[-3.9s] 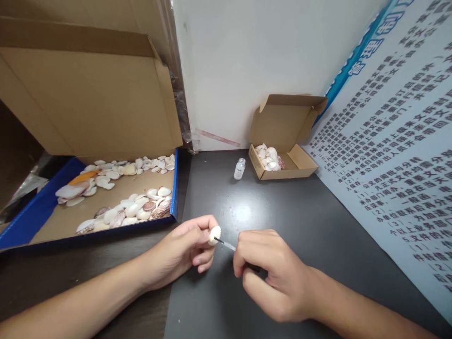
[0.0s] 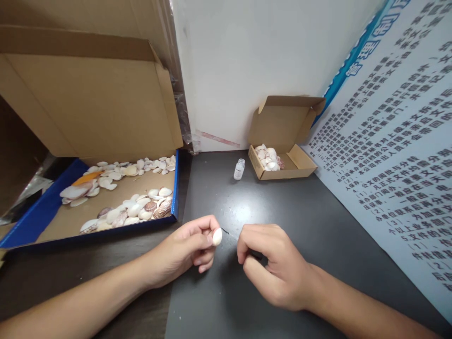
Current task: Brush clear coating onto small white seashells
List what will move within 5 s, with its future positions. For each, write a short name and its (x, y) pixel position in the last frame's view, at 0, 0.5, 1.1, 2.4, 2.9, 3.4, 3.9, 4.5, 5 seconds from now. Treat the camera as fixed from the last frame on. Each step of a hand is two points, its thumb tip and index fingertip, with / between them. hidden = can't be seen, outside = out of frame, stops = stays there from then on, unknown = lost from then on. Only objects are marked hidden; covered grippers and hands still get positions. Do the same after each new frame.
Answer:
small coating brush with black cap handle: (237, 240) (237, 246) (238, 239) (238, 238) (236, 239) (238, 235) (235, 250) (235, 244) (236, 244)
right hand: (251, 258)/(252, 270) (253, 268)/(254, 280) (251, 259)/(251, 269) (250, 256)/(249, 269) (250, 259)/(247, 272) (251, 255)/(249, 268) (251, 273)/(249, 287) (249, 264)/(244, 276) (251, 264)/(248, 278)

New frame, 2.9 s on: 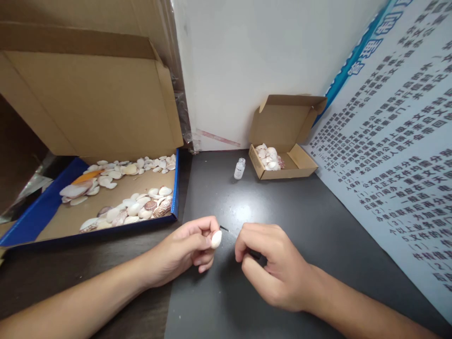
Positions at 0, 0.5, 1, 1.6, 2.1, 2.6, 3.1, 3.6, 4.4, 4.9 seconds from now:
small coating brush with black cap handle: (236, 238) (238, 235) (235, 250) (235, 244) (236, 244) (237, 240) (235, 247) (235, 242) (237, 241) (234, 249)
left hand: (220, 241)/(211, 243) (218, 242)/(211, 243) (219, 241)/(212, 242) (218, 241)/(211, 242) (219, 242)/(212, 241) (217, 242)/(210, 241) (211, 244)/(208, 244) stops
right hand: (250, 259)/(247, 272) (251, 255)/(249, 267) (251, 273)/(249, 287) (248, 264)/(244, 276) (250, 264)/(248, 278) (251, 261)/(247, 275) (250, 268)/(248, 283) (250, 264)/(248, 278) (252, 261)/(250, 278) (251, 272)/(248, 285)

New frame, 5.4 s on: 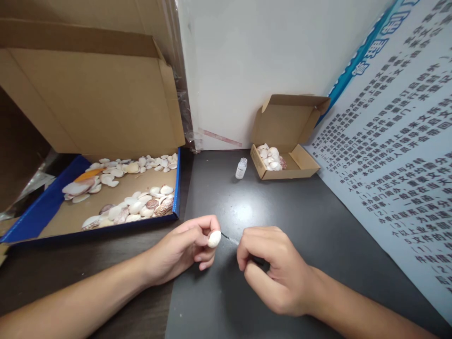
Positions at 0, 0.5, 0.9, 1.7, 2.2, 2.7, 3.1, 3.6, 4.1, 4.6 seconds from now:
small coating brush with black cap handle: (238, 244) (236, 250) (234, 254) (238, 243) (237, 243) (236, 249) (238, 242) (238, 245) (238, 243) (240, 242)
right hand: (252, 266)/(251, 280) (252, 272)/(249, 285) (252, 278)/(250, 292) (252, 261)/(252, 276) (252, 262)/(251, 278) (251, 267)/(249, 284) (253, 262)/(251, 278) stops

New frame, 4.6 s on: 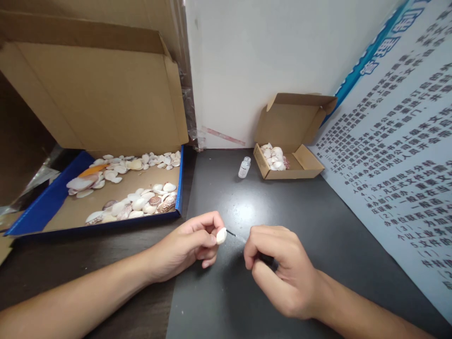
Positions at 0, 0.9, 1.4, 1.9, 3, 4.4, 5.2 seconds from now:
right hand: (258, 261)/(258, 277) (258, 265)/(259, 282) (257, 266)/(258, 283) (258, 266)/(259, 286) (256, 265)/(256, 281) (258, 262)/(258, 278) (258, 265)/(257, 284)

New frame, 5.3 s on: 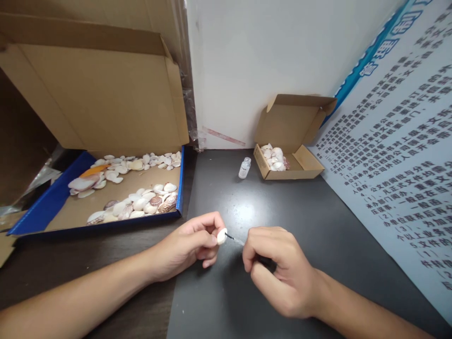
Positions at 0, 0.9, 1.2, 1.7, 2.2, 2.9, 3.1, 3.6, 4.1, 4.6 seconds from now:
right hand: (259, 263)/(258, 282) (256, 265)/(256, 281) (257, 258)/(258, 273) (256, 265)/(257, 282) (256, 261)/(256, 277) (254, 258)/(257, 269) (256, 265)/(256, 280) (254, 265)/(254, 278) (254, 260)/(255, 272) (255, 267)/(252, 281)

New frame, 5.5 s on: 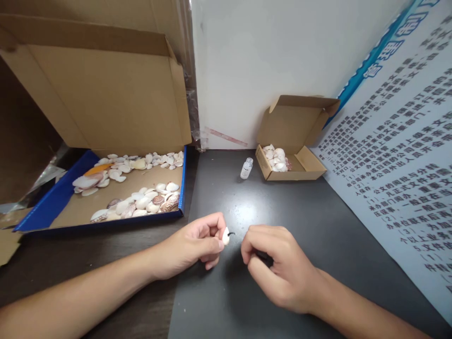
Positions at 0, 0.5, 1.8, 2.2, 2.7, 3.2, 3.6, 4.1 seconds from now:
small coating brush with black cap handle: (242, 238) (244, 247) (245, 238) (244, 243) (244, 252) (247, 248) (247, 245) (247, 249)
right hand: (257, 260)/(257, 273) (260, 265)/(259, 279) (258, 259)/(256, 275) (259, 264)/(258, 281) (260, 272)/(261, 291) (263, 268)/(266, 286) (262, 265)/(263, 285) (264, 268)/(266, 286)

